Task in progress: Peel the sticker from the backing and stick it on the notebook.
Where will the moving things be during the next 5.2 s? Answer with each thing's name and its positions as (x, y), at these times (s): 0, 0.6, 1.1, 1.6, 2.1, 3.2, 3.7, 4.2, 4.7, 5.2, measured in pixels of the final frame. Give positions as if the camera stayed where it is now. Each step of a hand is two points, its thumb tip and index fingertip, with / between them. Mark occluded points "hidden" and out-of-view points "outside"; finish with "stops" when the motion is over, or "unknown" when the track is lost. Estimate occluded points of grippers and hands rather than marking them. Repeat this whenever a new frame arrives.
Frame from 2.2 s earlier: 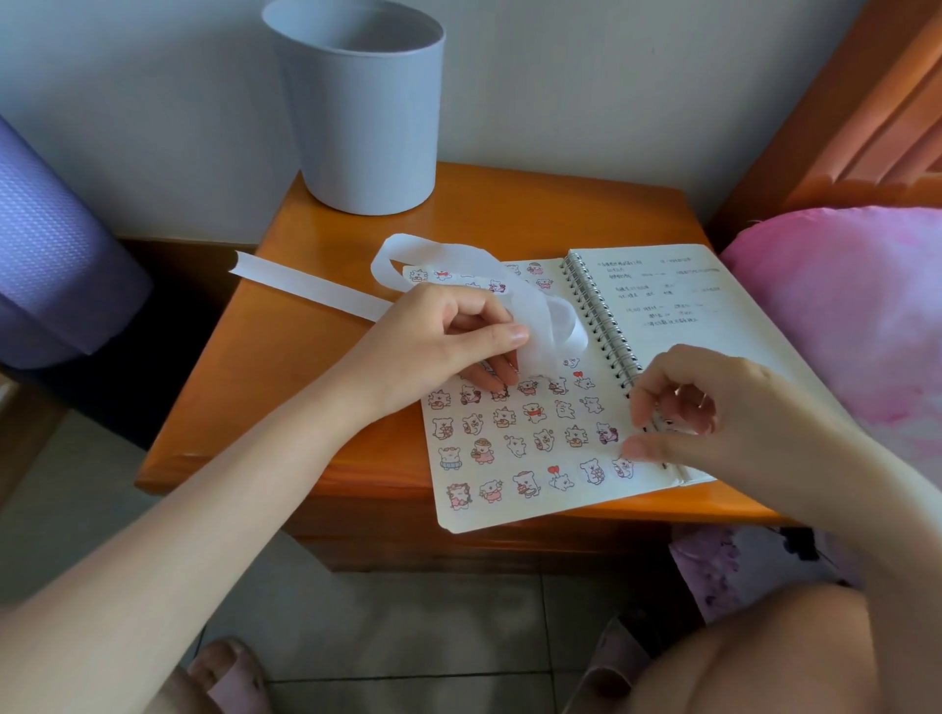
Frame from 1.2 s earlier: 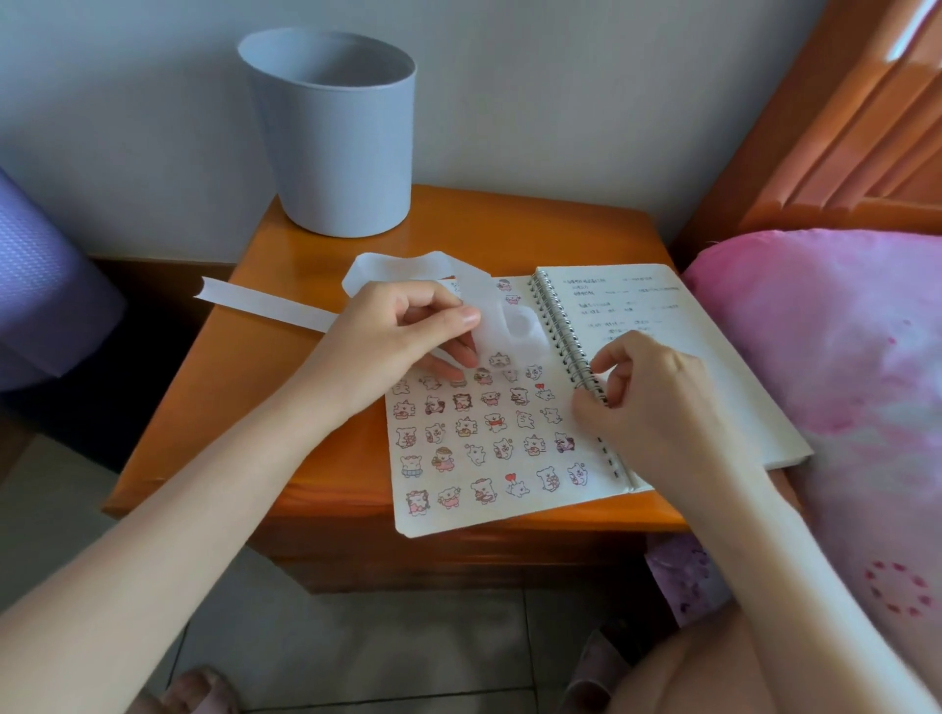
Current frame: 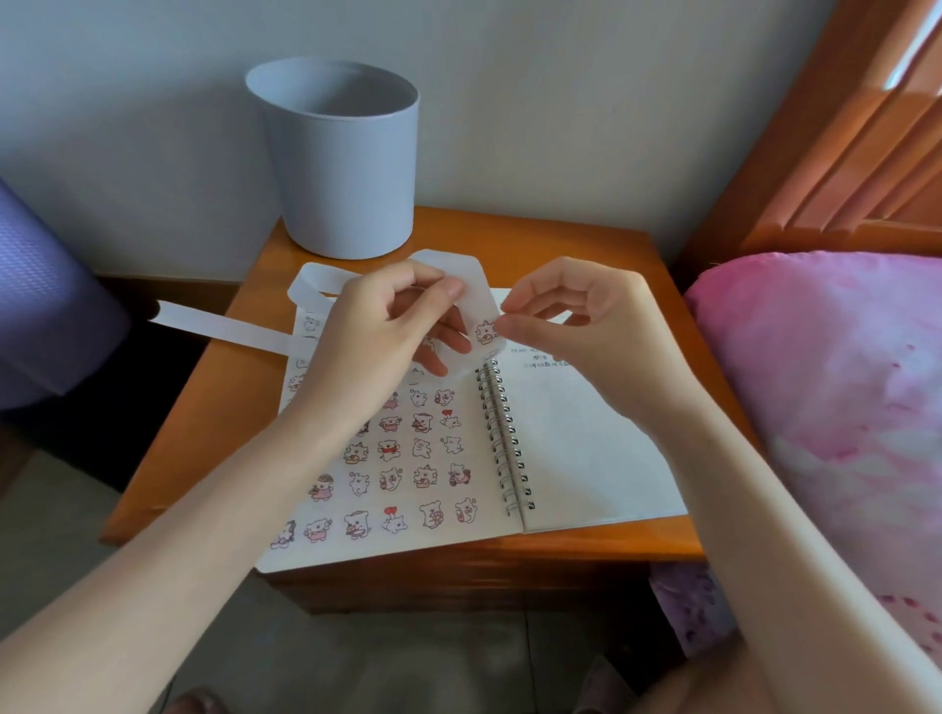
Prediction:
long white sticker backing strip: (474, 297) (484, 296) (478, 297) (474, 315) (462, 314) (468, 317) (468, 315) (475, 306) (479, 298) (485, 300)
small cartoon sticker: (484, 333) (496, 321) (489, 330) (513, 311) (525, 372) (516, 382) stops
small cartoon sticker: hidden (501, 350) (501, 356) (486, 346) (474, 342) (478, 346) (478, 344) (484, 337) stops
left hand: (458, 282)/(472, 292) (485, 308)/(500, 315) (486, 294)/(495, 321) (455, 285)/(470, 306) (440, 287)/(458, 305) (450, 291)/(465, 309) (448, 286)/(464, 304) (455, 280)/(473, 300) (483, 309)/(492, 322) (487, 311)/(498, 317)
right hand: (494, 317)/(502, 305) (503, 311)/(498, 299) (501, 321)/(494, 313) (519, 311)/(524, 306) (523, 361)/(525, 363) (510, 373)/(525, 358) (525, 356)/(534, 352) (486, 322)/(499, 303) (498, 316)/(493, 307) (496, 320)/(499, 319)

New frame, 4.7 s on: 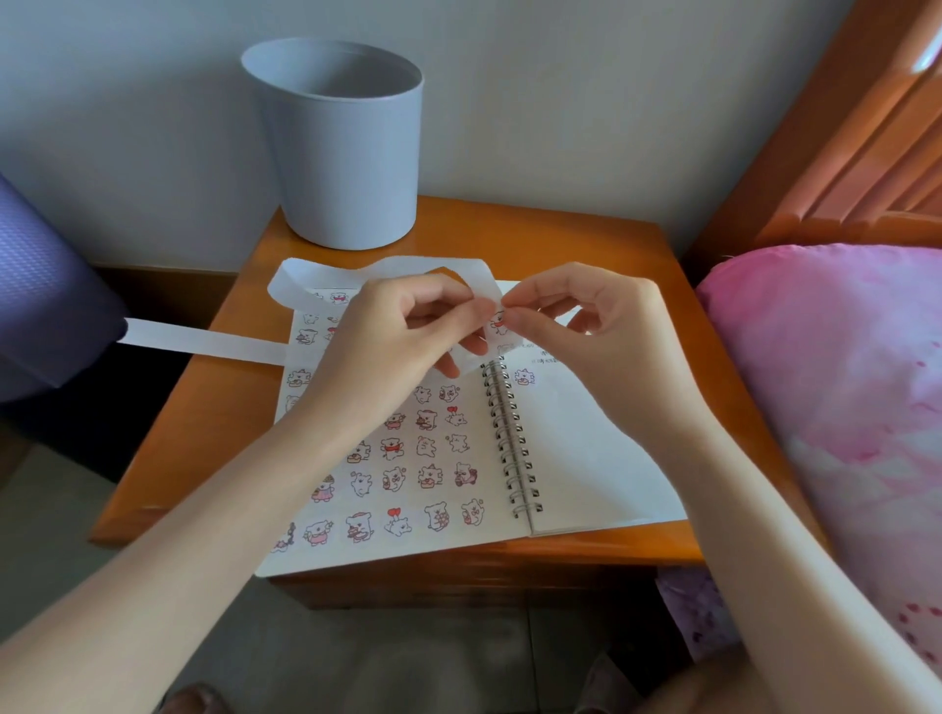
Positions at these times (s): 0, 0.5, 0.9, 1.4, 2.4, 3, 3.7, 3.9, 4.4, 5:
long white sticker backing strip: (486, 290) (492, 293) (490, 308) (492, 312) (493, 311) (487, 305) (489, 297) (494, 292) (491, 290) (498, 295)
small cartoon sticker: (496, 324) (498, 326) (518, 312) (558, 372) stops
small cartoon sticker: hidden (504, 351) (497, 341) (498, 346) (497, 344) (495, 338) (496, 330) (501, 320) (502, 324) (503, 331)
left hand: (489, 302)/(499, 315) (494, 304)/(505, 310) (474, 291)/(487, 305) (474, 295)/(487, 310) (473, 290)/(482, 308) (468, 291)/(481, 304) (467, 276)/(484, 285) (478, 268)/(495, 304) (495, 302)/(506, 314) (490, 300)/(503, 316)
right hand: (506, 309)/(501, 299) (503, 314)/(506, 312) (524, 310)/(528, 305) (547, 358)/(555, 362) (545, 363)/(562, 345) (557, 347)/(560, 345) (504, 318)/(521, 297) (509, 311)/(516, 297) (509, 315)/(503, 305) (505, 319)/(512, 318)

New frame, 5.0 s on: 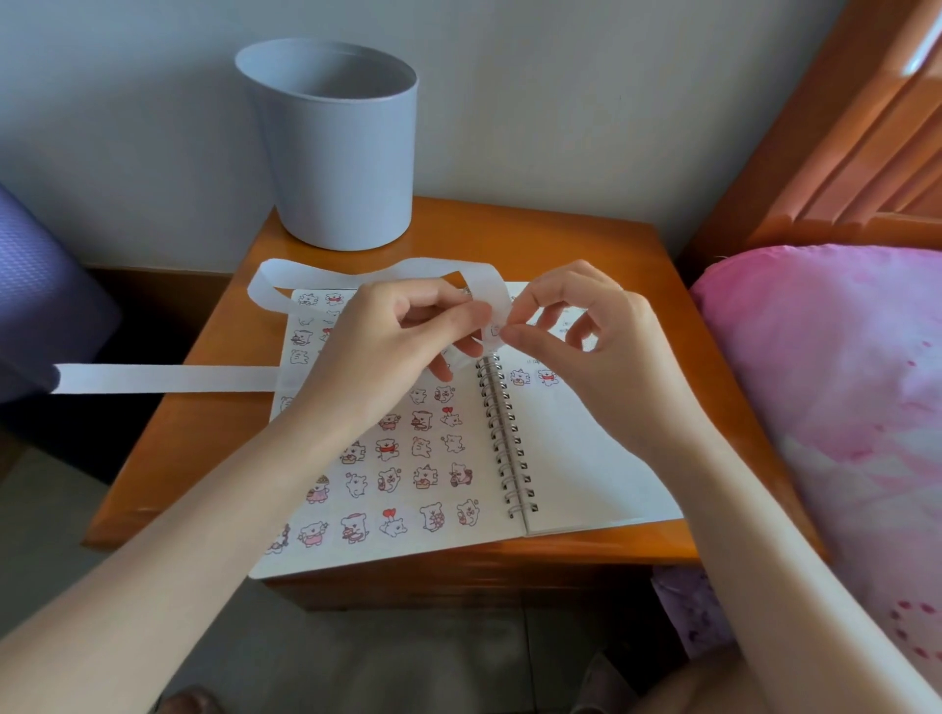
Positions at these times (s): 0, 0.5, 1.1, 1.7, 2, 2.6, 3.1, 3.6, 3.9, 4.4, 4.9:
long white sticker backing strip: (493, 296) (485, 306) (488, 308) (490, 309) (489, 310) (492, 307) (501, 296) (492, 297) (492, 298) (501, 302) (500, 315)
small cartoon sticker: (497, 331) (582, 349) (576, 374) stops
small cartoon sticker: hidden (488, 346) (490, 345) (491, 344) (490, 344) (497, 338) (510, 330) (505, 332) (503, 335) (508, 336) (601, 357)
left hand: (485, 300)/(498, 316) (472, 296)/(482, 315) (474, 295)/(484, 314) (474, 296)/(483, 316) (472, 295)/(482, 314) (471, 290)/(484, 304) (500, 307)/(509, 320) (501, 314)/(512, 321) (499, 315)/(506, 330) (497, 312)/(507, 327) (486, 310)/(498, 328)
right hand: (500, 320)/(507, 319) (574, 337)/(578, 343) (566, 361)/(574, 362) (559, 366)/(574, 356) (567, 357)/(580, 354) (530, 304)/(530, 288) (517, 310)/(517, 295) (512, 323)/(513, 314) (512, 325)/(513, 318) (510, 321)/(515, 320) (592, 342)/(591, 350)

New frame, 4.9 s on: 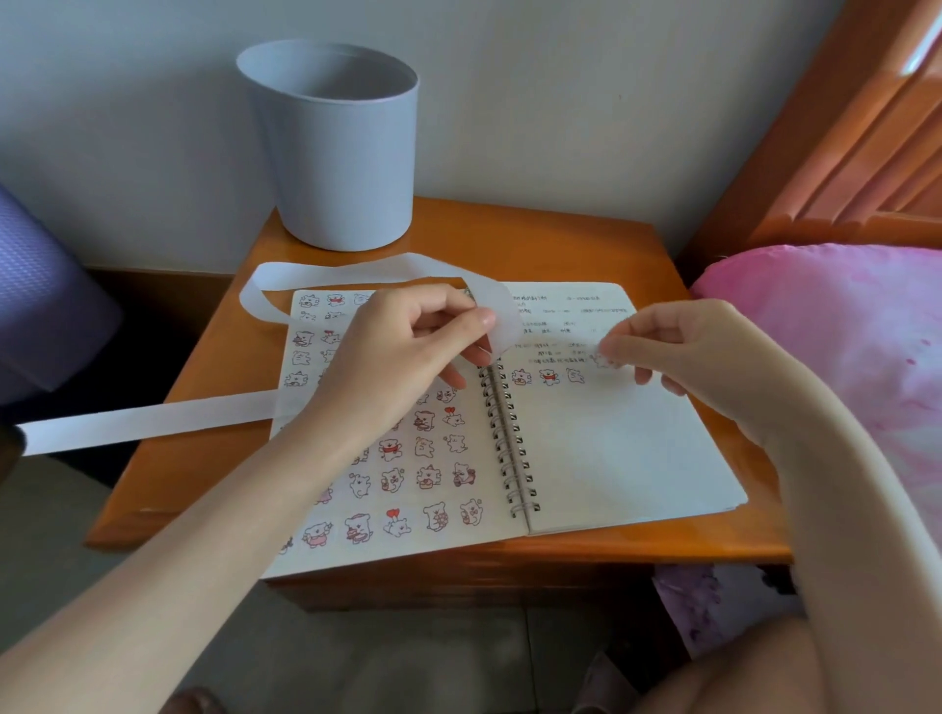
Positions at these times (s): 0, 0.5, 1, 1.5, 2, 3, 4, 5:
long white sticker backing strip: (502, 315) (504, 316) (504, 317) (503, 316) (501, 316) (496, 299) (484, 292) (485, 313)
small cartoon sticker: (602, 356) (603, 373) (601, 375) (597, 373) (599, 375) hidden hidden hidden
small cartoon sticker: hidden hidden hidden hidden hidden (483, 329) (487, 327) (506, 310)
left hand: (488, 310)/(500, 327) (487, 311)/(500, 329) (488, 308)/(500, 325) (488, 310)/(500, 327) (487, 308)/(496, 325) (478, 307)/(482, 294) (486, 299)/(494, 308) (471, 299)/(484, 317)
right hand: (594, 342)/(592, 349) (591, 357)/(595, 365) (591, 360)/(596, 365) (587, 361)/(600, 348) (597, 356)/(600, 350) (496, 314)/(493, 285) (490, 316)/(491, 302) (508, 308)/(516, 306)

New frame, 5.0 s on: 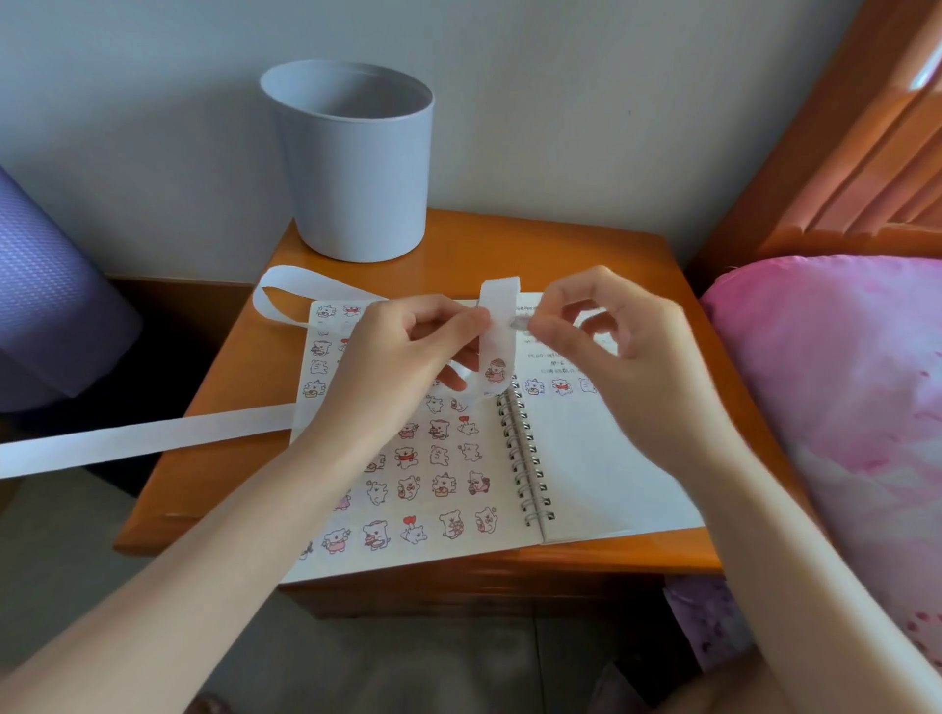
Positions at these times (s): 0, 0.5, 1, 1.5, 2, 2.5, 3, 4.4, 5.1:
small cartoon sticker: (521, 322) (635, 350) (640, 382) stops
small cartoon sticker: (496, 369) (495, 373) (497, 375) (497, 374) (498, 375) (498, 374) (494, 353) (517, 356) (664, 371)
left hand: (486, 311)/(498, 328) (483, 313)/(498, 322) (485, 314)/(502, 321) (487, 314)/(504, 319) (488, 317)/(506, 317) (487, 313)/(504, 316) (475, 293)/(490, 310) (510, 325)/(524, 334) (494, 317)/(507, 326)
right hand: (523, 320)/(531, 318) (633, 338)/(634, 346) (635, 371)/(635, 375) (631, 372)/(632, 376) (631, 369)/(647, 357) (635, 361)/(647, 366) (500, 351)/(518, 332) (517, 344)/(524, 343) (654, 358)/(655, 369)

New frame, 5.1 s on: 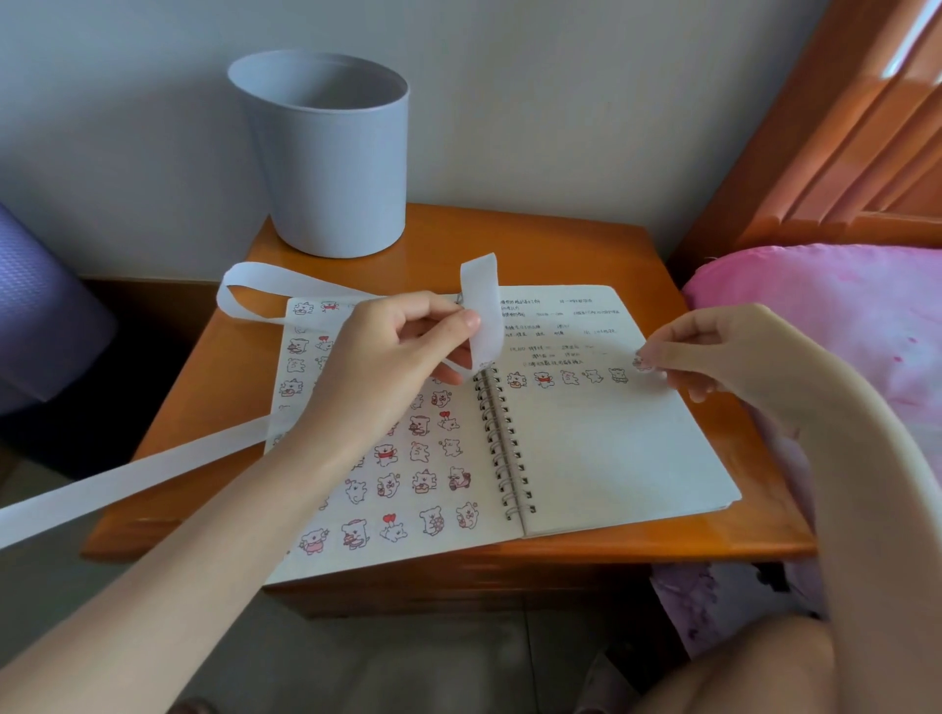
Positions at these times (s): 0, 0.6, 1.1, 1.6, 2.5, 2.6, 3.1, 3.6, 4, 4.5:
small cartoon sticker: hidden hidden hidden hidden (489, 359) (489, 356) (483, 354) (495, 339) (497, 340) (512, 341)
left hand: (472, 311)/(486, 319) (473, 314)/(486, 325) (474, 312)/(487, 323) (474, 311)/(487, 322) (470, 300)/(486, 311) (470, 298)/(487, 308) (468, 287)/(482, 300) (481, 315)/(495, 321) (486, 317)/(497, 320) (475, 308)/(485, 318)
right hand: (635, 349)/(636, 360) (637, 359)/(640, 370) (635, 360)/(638, 370) (645, 366)/(646, 366) (569, 299)/(566, 296) (524, 322)/(530, 310) (479, 339)/(498, 316) (497, 330)/(499, 319) (500, 329)/(501, 322) (517, 328)/(518, 328)

